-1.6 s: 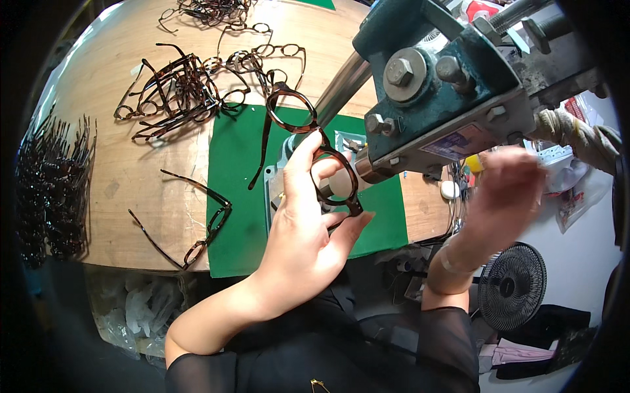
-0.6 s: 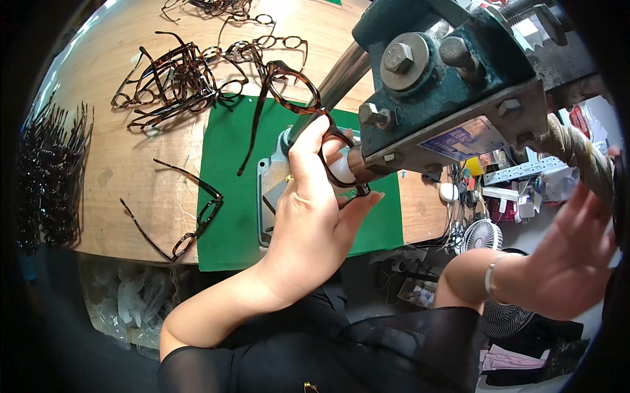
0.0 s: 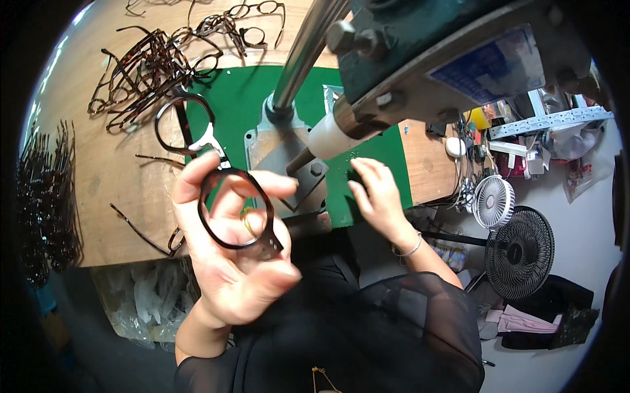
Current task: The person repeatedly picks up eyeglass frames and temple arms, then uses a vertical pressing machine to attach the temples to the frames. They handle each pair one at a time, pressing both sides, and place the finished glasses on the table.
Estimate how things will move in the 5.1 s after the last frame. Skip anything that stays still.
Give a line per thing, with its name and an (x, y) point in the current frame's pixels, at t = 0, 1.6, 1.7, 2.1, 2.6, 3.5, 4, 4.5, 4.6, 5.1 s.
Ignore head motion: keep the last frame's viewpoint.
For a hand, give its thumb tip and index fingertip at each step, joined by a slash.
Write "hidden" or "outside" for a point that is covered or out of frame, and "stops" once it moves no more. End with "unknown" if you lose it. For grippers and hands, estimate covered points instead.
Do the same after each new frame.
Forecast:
round tortoiseshell eyeglass frame: (219, 165) (257, 280) (257, 280) (261, 274) (269, 270) (273, 274) (268, 273) (250, 275) (224, 252) (498, 304)
left hand: (289, 241)/(214, 145) (320, 273)/(321, 226) (320, 275)/(321, 226) (323, 282)/(322, 231) (323, 283)/(324, 233) (325, 289)/(325, 238) (326, 285)/(324, 233) (321, 272)/(322, 216) (318, 242)/(311, 183) (354, 159)/(335, 123)
right hand: (354, 181)/(356, 161) (324, 229)/(327, 222) (324, 231)/(327, 223) (324, 241)/(330, 229) (324, 238)/(333, 225) (326, 248)/(336, 234) (328, 240)/(332, 225) (327, 234)/(290, 179) (350, 222)/(316, 170) (590, 171)/(601, 145)

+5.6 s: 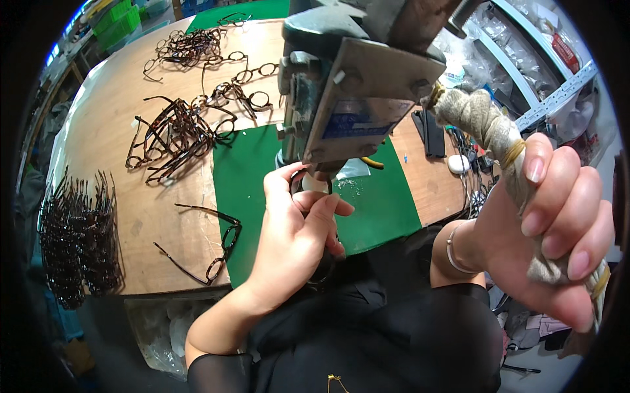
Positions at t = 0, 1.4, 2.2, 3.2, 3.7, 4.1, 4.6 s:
round tortoiseshell eyeglass frame: (317, 211) (169, 233) (189, 248) stops
round tortoiseshell eyeglass frame: (213, 250) (209, 230) (214, 249) stops
round tortoiseshell eyeglass frame: hidden hidden (206, 130) (211, 199) (247, 196) (270, 198) (288, 206)
cloth-wrapped press lever: (510, 152) hidden hidden (492, 49) stops
left hand: (330, 198)/(310, 170) (211, 236)/(204, 226) (214, 153)/(204, 150) (244, 238)/(227, 198) (301, 257)/(235, 194) (313, 262)/(262, 195) (318, 267)/(283, 205)
right hand: (579, 320)/(580, 268) (362, 181)/(362, 176) (363, 206)/(359, 205) (358, 200)/(359, 199) (356, 204)/(359, 201) (356, 202)/(360, 205) (319, 260)/(322, 252)

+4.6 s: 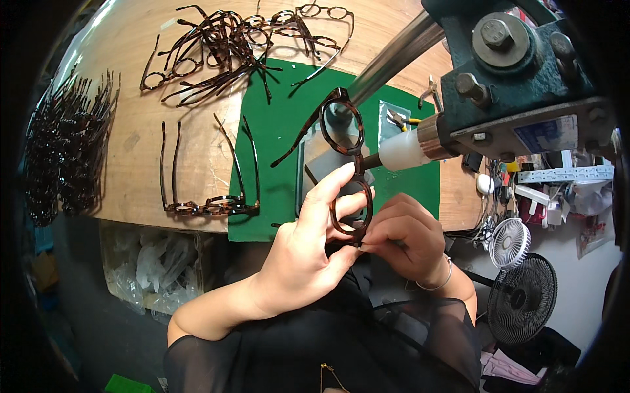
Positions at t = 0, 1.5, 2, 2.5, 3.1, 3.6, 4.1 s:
round tortoiseshell eyeglass frame: (346, 167) (385, 89) (393, 92) (382, 85) (313, 153) (349, 226) (345, 256)
left hand: (355, 250)/(343, 165) (422, 180)/(398, 89) (432, 164)/(402, 95) (415, 171)/(394, 92) (344, 220)/(306, 139) (361, 231)/(363, 233) (360, 269)/(363, 232)
right hand: (361, 243)/(370, 236) (553, 196)/(553, 187) unknown

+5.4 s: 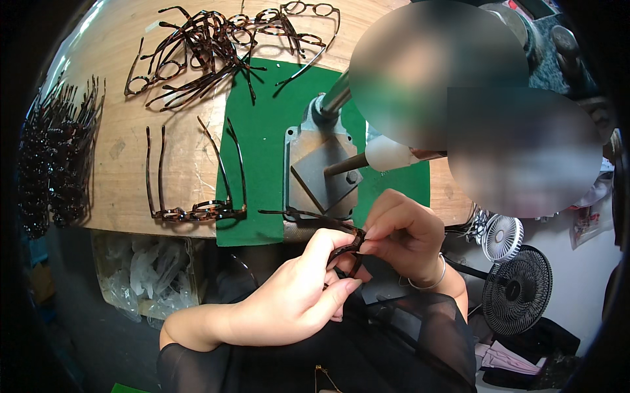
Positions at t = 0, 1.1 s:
round tortoiseshell eyeglass frame: (343, 263) (375, 202)
left hand: (350, 285)/(357, 238) (408, 176)/(387, 135)

